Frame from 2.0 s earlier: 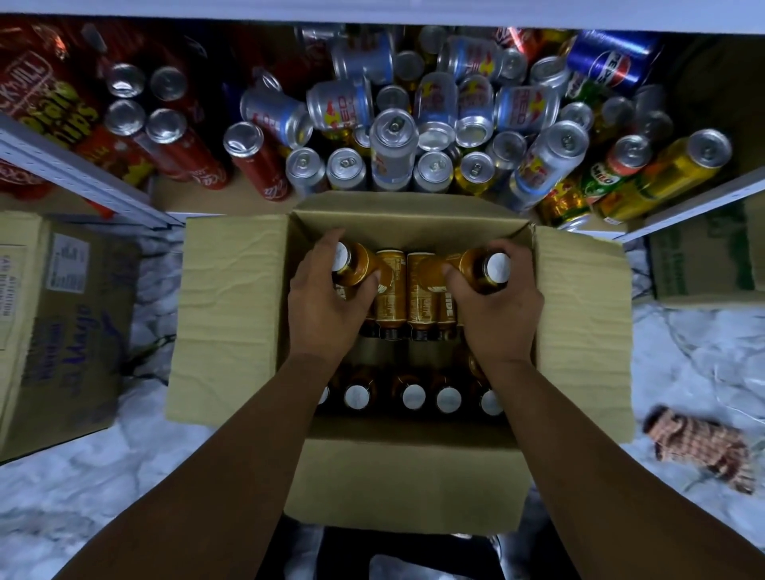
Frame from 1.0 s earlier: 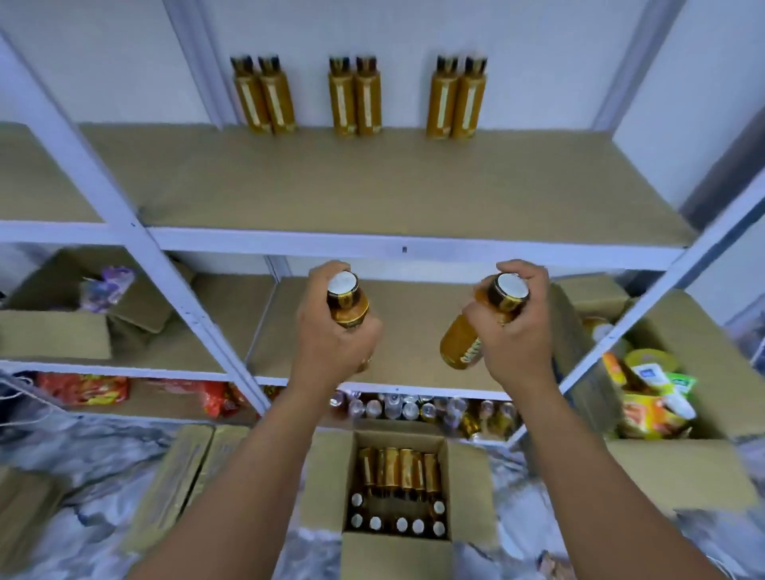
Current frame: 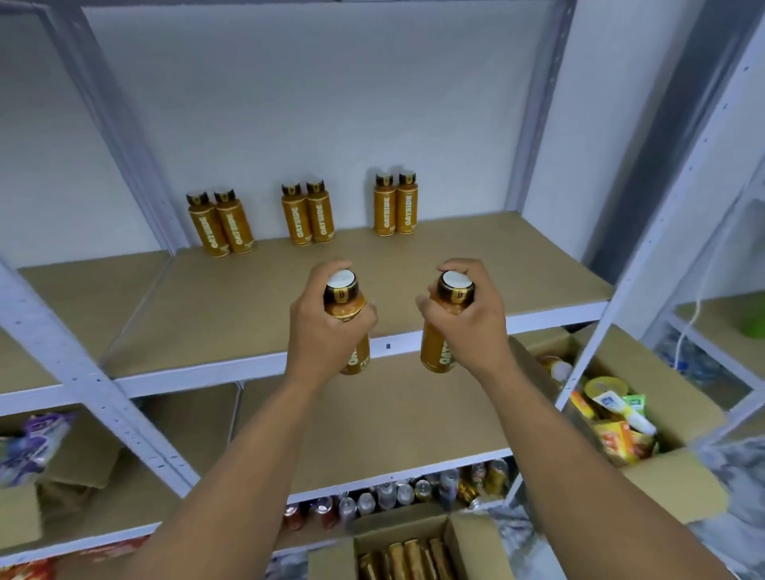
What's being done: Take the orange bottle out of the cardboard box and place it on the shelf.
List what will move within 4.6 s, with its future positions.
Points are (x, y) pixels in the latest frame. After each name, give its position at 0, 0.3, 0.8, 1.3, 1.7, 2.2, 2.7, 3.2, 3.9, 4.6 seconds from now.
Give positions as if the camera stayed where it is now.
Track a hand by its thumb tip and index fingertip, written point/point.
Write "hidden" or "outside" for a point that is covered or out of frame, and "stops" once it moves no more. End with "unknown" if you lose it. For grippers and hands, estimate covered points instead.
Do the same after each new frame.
orange Oatside bottle: (348, 323) (384, 283) (386, 260) (379, 254) (376, 256) (379, 257) (386, 258) (400, 259) (402, 256) (421, 254)
orange Oatside bottle: (446, 322) (465, 269) (452, 253) (446, 251) (446, 252) (446, 252) (440, 254) (431, 259) (433, 252) (452, 250)
left hand: (373, 306)/(352, 267) (403, 267)/(381, 236) (401, 245)/(383, 221) (404, 263)/(352, 224) (391, 272)/(351, 236) (389, 271)/(351, 236) (393, 272)/(358, 237) (406, 277)/(378, 233) (407, 257)/(388, 213) (423, 257)/(409, 216)
right hand: (420, 299)/(441, 271) (441, 254)/(456, 229) (433, 242)/(443, 220) (433, 257)/(465, 219) (436, 264)/(460, 228) (438, 265)/(459, 232) (435, 267)/(453, 233) (426, 274)/(443, 235) (428, 250)/(439, 211) (448, 253)/(456, 216)

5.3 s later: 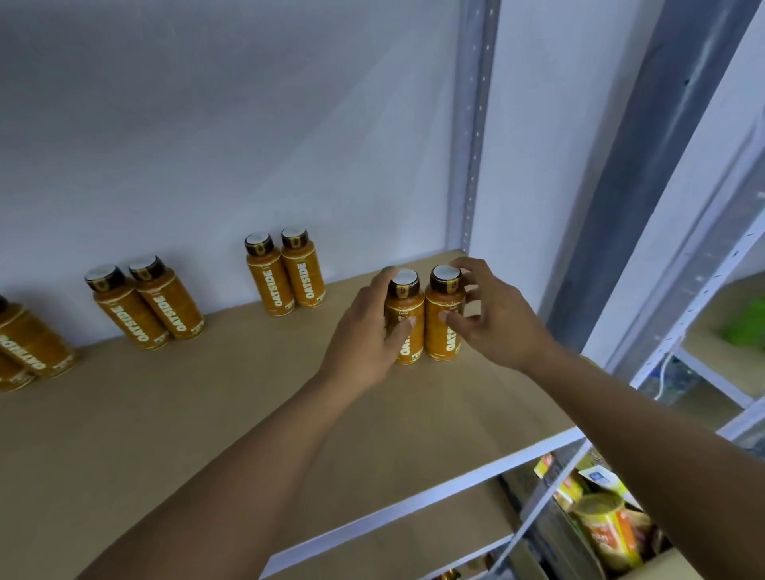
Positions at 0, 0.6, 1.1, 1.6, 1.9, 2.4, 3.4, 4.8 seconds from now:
orange Oatside bottle: (405, 317) (409, 252) (407, 237) (406, 236) (405, 235) (402, 236) (401, 236) (396, 258)
orange Oatside bottle: (445, 313) (439, 246) (435, 232) (434, 230) (433, 229) (429, 229) (428, 230) (426, 252)
left hand: (413, 316)/(393, 264) (410, 254)/(394, 214) (406, 242)/(391, 204) (407, 242)/(389, 205) (406, 240)/(386, 204) (403, 241)/(385, 206) (402, 241)/(383, 205) (373, 444)/(347, 412)
right hand: (440, 313)/(450, 264) (436, 251)/(440, 211) (431, 239)/(435, 200) (428, 237)/(434, 198) (425, 237)/(432, 197) (422, 236)/(429, 197) (422, 237)/(428, 197) (401, 434)/(403, 407)

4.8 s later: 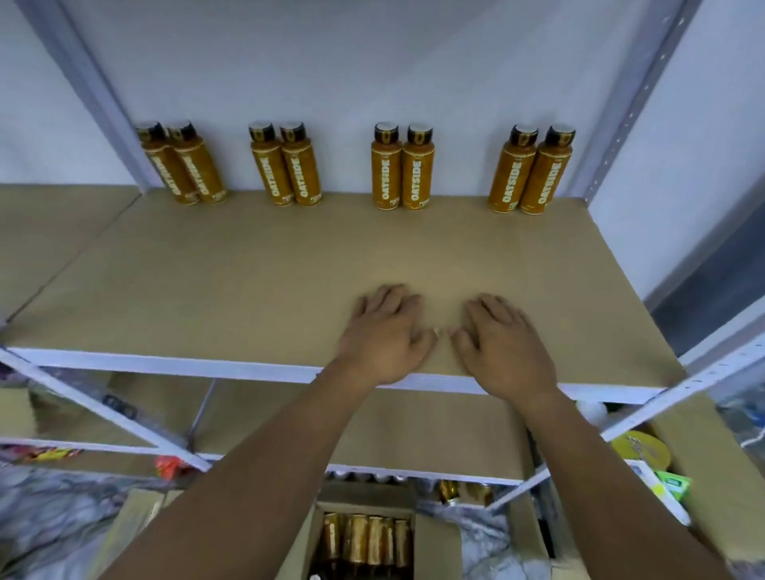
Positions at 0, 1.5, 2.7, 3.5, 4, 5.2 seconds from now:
orange Oatside bottle: (359, 542) (359, 542) (354, 539) (335, 546) (314, 528) (201, 561)
orange Oatside bottle: (375, 543) (375, 543) (374, 541) (382, 549) (379, 543) (392, 541)
left hand: (433, 328)/(418, 300) (340, 571)/(337, 545) (354, 546)/(342, 525) (349, 548)/(332, 528) (331, 524)/(316, 500) (263, 491)/(194, 455)
right hand: (460, 331)/(468, 315) (372, 574)/(379, 559) (372, 550)/(387, 529) (372, 553)/(390, 533) (366, 538)/(384, 514) (348, 493)/(388, 456)

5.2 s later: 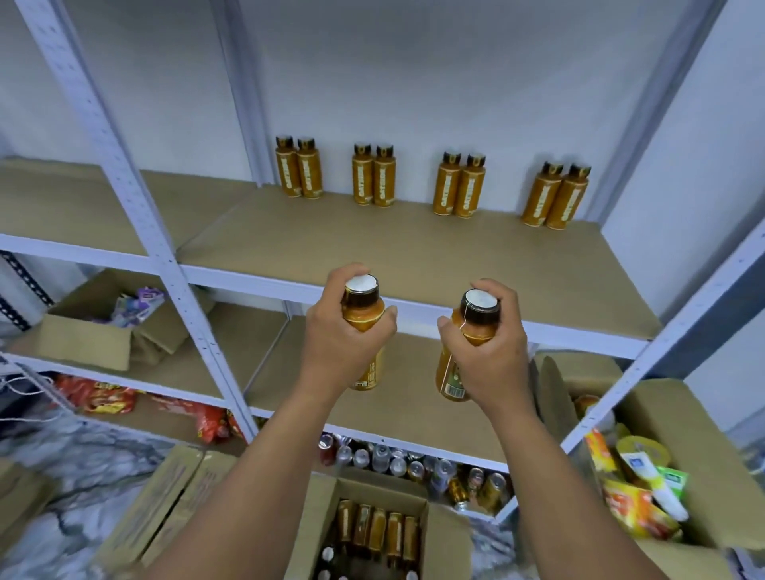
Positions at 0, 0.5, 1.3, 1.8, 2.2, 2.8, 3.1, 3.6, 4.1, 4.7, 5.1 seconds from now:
orange Oatside bottle: (365, 331) (291, 249) (300, 218) (299, 222) stops
orange Oatside bottle: (466, 344) (358, 250) (341, 218) (348, 223) stops
left hand: (394, 310)/(370, 274) (315, 236)/(292, 202) (321, 205)/(294, 174) (312, 236)/(275, 193) (316, 238)/(275, 195) (313, 238)/(277, 196) stops
right hand: (441, 321)/(471, 290) (349, 243)/(367, 212) (326, 210)/(357, 181) (339, 238)/(379, 208) (336, 240)/(379, 210) (335, 239)/(380, 206) (339, 246)/(376, 207) (343, 249)/(375, 210) (342, 247)/(378, 210) (339, 239)/(385, 205) (344, 240)/(383, 206)

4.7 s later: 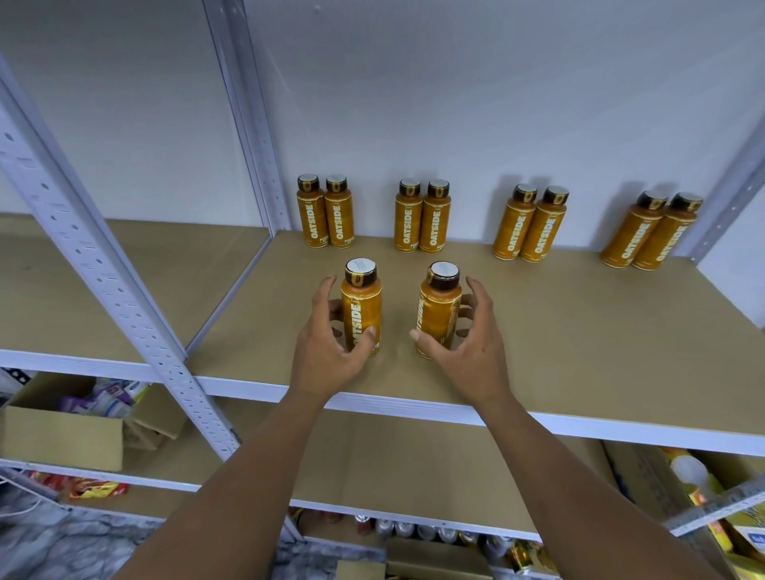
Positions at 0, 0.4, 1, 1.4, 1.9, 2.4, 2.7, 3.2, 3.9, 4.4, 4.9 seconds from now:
orange Oatside bottle: (362, 306) (362, 306) (376, 311) (378, 312) (379, 311) (360, 277) (350, 266) (343, 256) stops
orange Oatside bottle: (438, 310) (436, 308) (418, 313) (418, 313) (416, 311) (390, 274) (380, 264) (371, 256) stops
left hand: (372, 328)/(328, 275) (372, 328)/(328, 276) (386, 339)/(352, 279) (388, 335)/(344, 259) (382, 318)/(374, 251) (361, 282)/(353, 223) (350, 270)/(344, 215) (341, 262)/(334, 207) stops
right hand: (415, 329)/(472, 276) (421, 328)/(469, 277) (411, 335)/(442, 282) (405, 331)/(450, 266) (412, 317)/(425, 258) (387, 278)/(396, 226) (376, 268)/(387, 218) (368, 258)/(377, 212) (368, 261)/(377, 212) (369, 261)/(377, 212) (362, 260)/(375, 213)

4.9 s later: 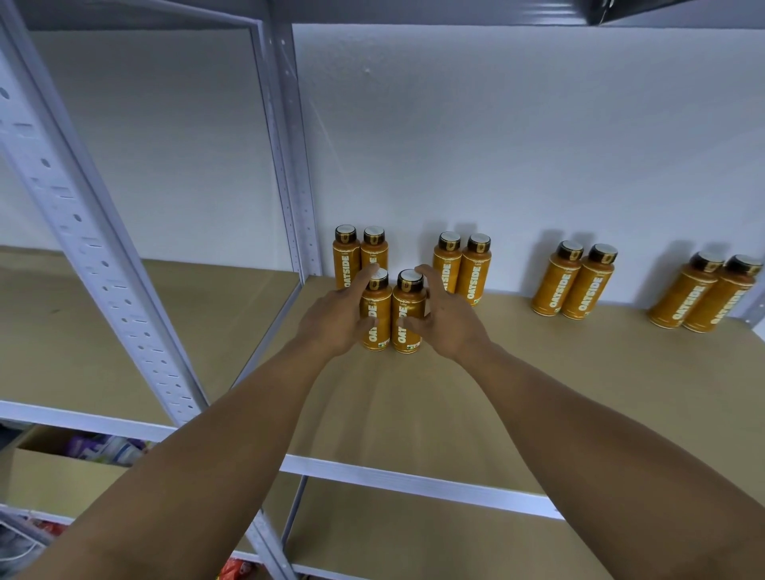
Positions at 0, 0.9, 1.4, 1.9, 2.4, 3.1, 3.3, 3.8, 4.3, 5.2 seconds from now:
left hand: (375, 318)/(371, 262) (374, 318)/(371, 262) (372, 351)/(342, 304) (416, 457)/(402, 438) outside outside outside outside outside outside
right hand: (403, 318)/(418, 270) (406, 317)/(417, 266) (421, 350)/(445, 310) (468, 478)/(472, 450) outside outside outside outside outside outside

